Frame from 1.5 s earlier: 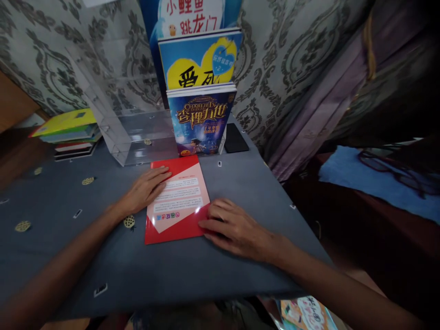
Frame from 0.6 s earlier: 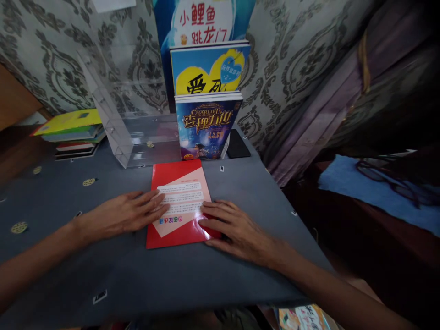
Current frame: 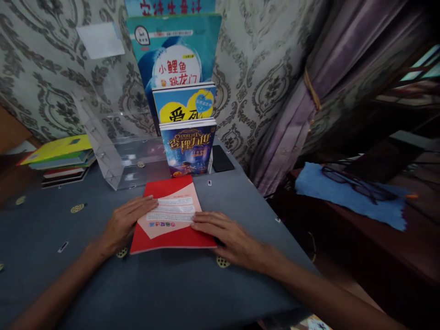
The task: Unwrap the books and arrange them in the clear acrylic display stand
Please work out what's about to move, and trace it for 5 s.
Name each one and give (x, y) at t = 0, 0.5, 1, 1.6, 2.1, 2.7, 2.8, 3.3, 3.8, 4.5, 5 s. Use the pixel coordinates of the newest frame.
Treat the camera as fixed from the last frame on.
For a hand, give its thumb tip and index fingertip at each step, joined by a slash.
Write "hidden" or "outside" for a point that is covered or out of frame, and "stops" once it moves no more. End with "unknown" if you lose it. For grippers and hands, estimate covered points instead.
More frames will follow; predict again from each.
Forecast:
red picture puzzle book: (172, 214) (169, 197) (162, 184) (159, 188) (158, 189) (142, 226) (148, 229) (151, 218) (150, 224) stops
left hand: (151, 222)/(159, 204) (148, 199)/(153, 188) (143, 182)/(149, 174) (134, 185)/(145, 180) (113, 176)/(140, 178) (140, 185)/(138, 195) (145, 189)/(143, 196) (183, 222)/(183, 208) (188, 228)/(188, 221) (187, 225)/(191, 221) (189, 230)/(189, 223)
right hand: (205, 246)/(189, 226) (191, 197)/(181, 191) (184, 190)/(181, 183) (184, 194)/(179, 183) (175, 206)/(169, 199) (175, 208)/(174, 210) (177, 209)/(177, 210) (190, 202)/(182, 199) (193, 200)/(188, 204) (193, 198)/(188, 202) (192, 213)/(190, 221)

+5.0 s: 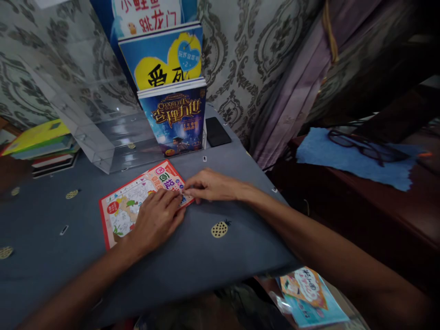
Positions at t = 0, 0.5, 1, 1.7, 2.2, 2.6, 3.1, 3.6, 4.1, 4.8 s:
red picture puzzle book: (144, 203) (143, 203) (145, 207) (157, 210) (152, 213) (151, 213) (149, 216) (149, 216) (146, 219) (152, 215)
left hand: (183, 206)/(183, 200) (183, 207)/(182, 201) (148, 196)/(152, 187) (148, 216)/(148, 199) (143, 268)/(156, 246) (131, 270)/(152, 256) (125, 266)/(151, 252) (136, 274)/(152, 258) (135, 266)/(148, 251) (147, 179)/(152, 172)
right hand: (185, 190)/(184, 198) (188, 200)/(183, 200) (191, 219)/(186, 199) (194, 195)/(190, 180) (193, 194)/(187, 180) (193, 197)/(186, 184) (182, 232)/(170, 228) (166, 284)/(152, 281) (163, 293)/(151, 288) (160, 285)/(160, 285)

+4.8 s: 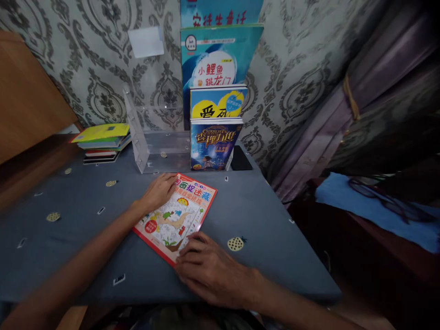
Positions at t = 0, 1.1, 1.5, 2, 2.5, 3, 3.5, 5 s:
red picture puzzle book: (177, 215) (175, 218) (176, 218) (178, 216) (179, 214) (178, 209) (177, 215) (182, 193)
left hand: (175, 184)/(180, 180) (170, 182)/(175, 167) (169, 181)/(176, 168) (167, 181)/(176, 172) (167, 181)/(177, 173) (170, 183)/(177, 176) (171, 183)/(177, 176) (156, 154)/(165, 157)
right hand: (181, 276)/(180, 277) (183, 182)/(177, 183) (192, 186)/(183, 185) (164, 208)/(156, 206) (144, 245)/(132, 244) (162, 263)/(144, 263) (190, 218)/(185, 202) (205, 178)/(196, 185)

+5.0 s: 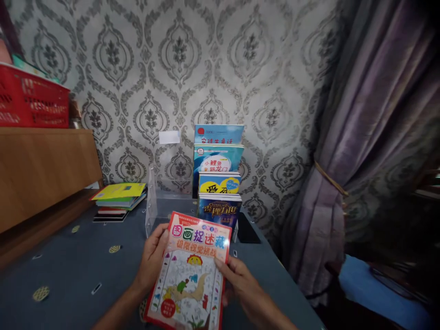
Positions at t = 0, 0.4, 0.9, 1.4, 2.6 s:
red picture puzzle book: (190, 273) (190, 263) (191, 270) (192, 277) (169, 241)
left hand: (171, 229)/(177, 229) (161, 231)/(171, 241) unknown
right hand: (213, 257)/(203, 263) (210, 262)/(203, 250) unknown

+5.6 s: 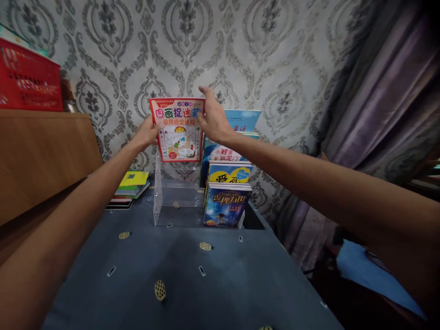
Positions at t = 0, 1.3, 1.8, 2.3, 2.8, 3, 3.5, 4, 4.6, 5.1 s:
red picture puzzle book: (179, 130) (180, 138) stops
thin yellow book: (133, 179) (133, 179) (133, 179) (133, 179) (133, 179) (133, 179) (139, 176) (140, 183) (118, 232) (119, 236)
left hand: (165, 124)/(164, 120) (165, 129)/(166, 133) unknown
right hand: (193, 110)/(192, 96) (196, 116)/(195, 117) (199, 119)/(196, 116) (192, 124)/(190, 125) (177, 241)/(170, 241) (180, 263)/(173, 260) stops

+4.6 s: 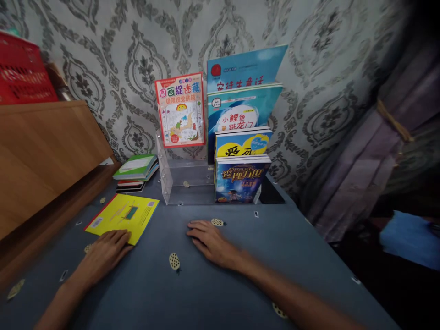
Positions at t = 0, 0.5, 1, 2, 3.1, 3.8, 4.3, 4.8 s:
thin yellow book: (125, 216) (129, 219) (141, 235) (212, 243) (217, 253) (216, 272) (214, 270) (211, 253)
left hand: (125, 244)/(131, 239) (114, 209)/(112, 204) (122, 222)/(120, 213) (180, 235)/(175, 235) (194, 226)/(196, 216) (181, 217)/(180, 220) (183, 218)/(183, 220) (205, 265)/(211, 245)
right hand: (193, 241)/(185, 236) (192, 240)/(184, 236) (191, 240)/(184, 235) (209, 238)/(205, 227) (211, 234)/(216, 214) (223, 232)/(220, 220) stops

